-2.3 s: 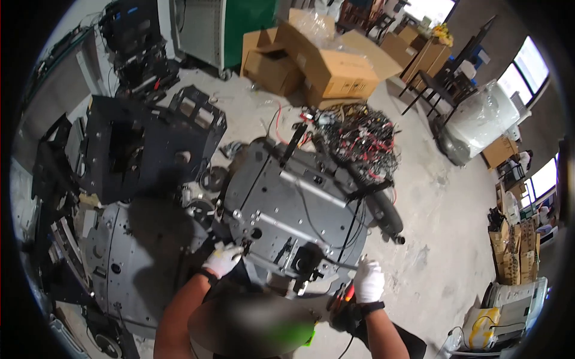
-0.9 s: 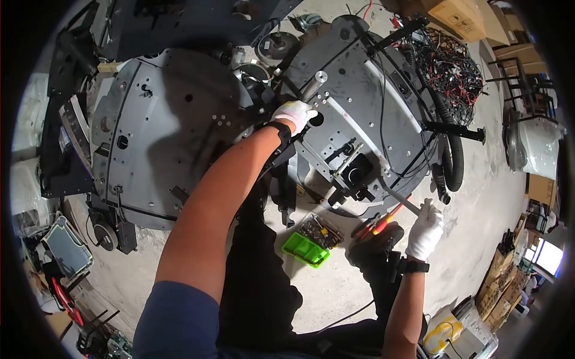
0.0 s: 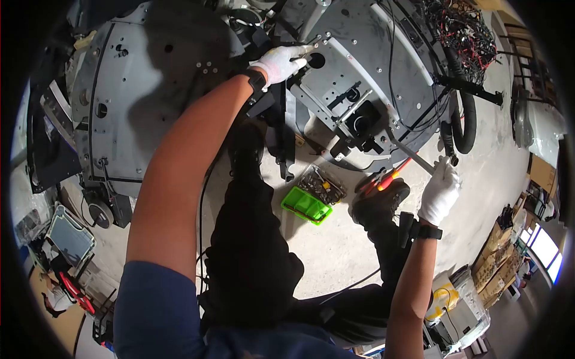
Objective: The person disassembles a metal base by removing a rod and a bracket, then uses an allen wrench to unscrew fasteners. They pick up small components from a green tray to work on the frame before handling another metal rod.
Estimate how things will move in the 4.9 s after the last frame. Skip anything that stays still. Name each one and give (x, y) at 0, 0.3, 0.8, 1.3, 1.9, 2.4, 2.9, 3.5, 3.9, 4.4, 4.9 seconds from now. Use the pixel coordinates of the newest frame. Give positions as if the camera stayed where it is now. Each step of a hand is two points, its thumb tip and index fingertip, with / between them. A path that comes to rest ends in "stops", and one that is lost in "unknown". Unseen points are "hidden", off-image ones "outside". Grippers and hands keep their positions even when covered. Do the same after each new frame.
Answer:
thin metal allen wrench: (310, 48) (309, 48) (313, 46) (311, 45) (293, 53) (286, 61) (290, 61) (287, 61) (289, 59) (290, 56) (290, 53)
left hand: (305, 61)/(312, 48) (296, 66)/(311, 51) (301, 65)/(309, 61) (307, 60)/(313, 53) (279, 62)/(284, 58) (268, 56)/(270, 54) (272, 55)/(274, 51) (269, 56)/(271, 53) (271, 54)/(274, 51) (276, 47)/(281, 45) (282, 42)/(282, 41)

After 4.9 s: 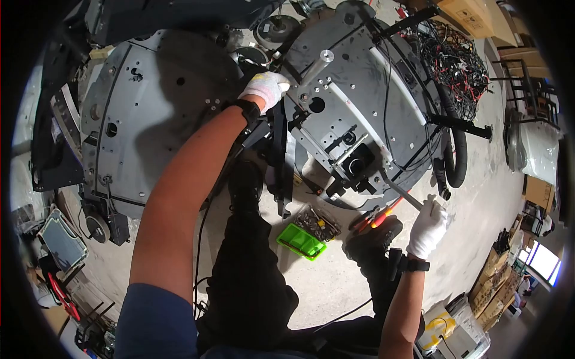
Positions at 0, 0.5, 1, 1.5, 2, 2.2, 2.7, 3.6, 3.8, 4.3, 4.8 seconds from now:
left hand: (285, 85)/(285, 84) (283, 75)/(295, 84) (281, 77)/(287, 92) (276, 78)/(286, 84) (281, 77)/(283, 85) (275, 80)/(280, 84) (271, 82)/(285, 77) (275, 78)/(283, 80) (275, 84)/(279, 83) (283, 87)/(283, 87) (274, 87)/(284, 92)

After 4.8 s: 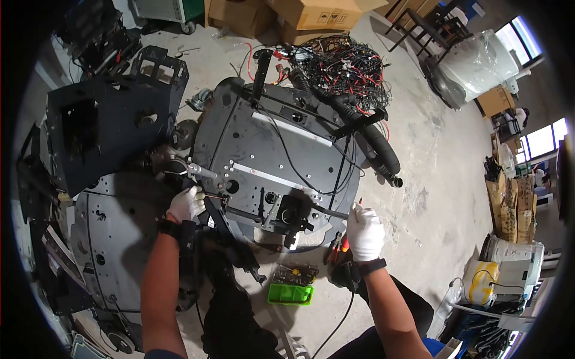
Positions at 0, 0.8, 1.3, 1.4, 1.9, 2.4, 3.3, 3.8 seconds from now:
right hand: (355, 210)/(356, 213) (354, 209)/(355, 210) (351, 207)/(354, 217) (351, 207)/(354, 215) (350, 208)/(353, 212) (352, 207)/(354, 212) (352, 210)/(354, 214) (275, 225)/(279, 205)

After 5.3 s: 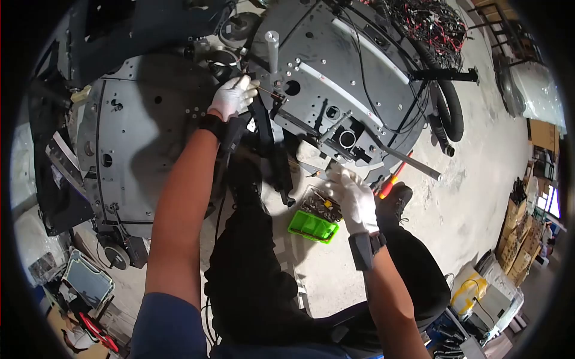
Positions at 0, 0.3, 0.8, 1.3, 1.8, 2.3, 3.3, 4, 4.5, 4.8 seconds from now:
left hand: (246, 77)/(250, 78) (248, 82)/(245, 90) (245, 76)/(258, 79) (249, 70)/(254, 85) (244, 79)/(254, 85) (243, 77)/(254, 73) (247, 83)/(246, 91) (242, 81)/(249, 81) (249, 76)/(251, 85) (243, 80)/(253, 84)
right hand: (346, 172)/(336, 170) (347, 183)/(339, 181) (345, 191)/(337, 192) (338, 191)/(330, 191) (333, 192)/(326, 192) (331, 193)/(323, 196) (329, 195)/(322, 196) (329, 195)/(322, 197) (325, 199)/(318, 201) (325, 200)/(319, 200)

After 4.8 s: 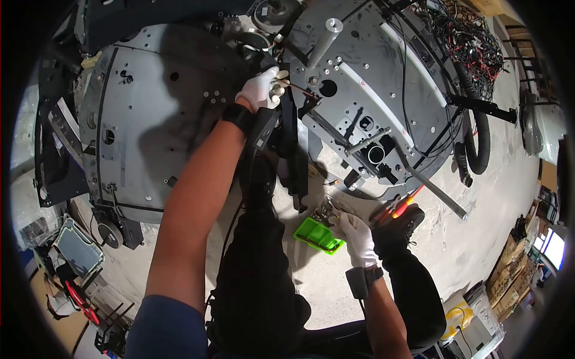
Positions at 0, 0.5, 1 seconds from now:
left hand: (275, 69)/(286, 76) (277, 62)/(285, 67) (280, 78)/(274, 91)

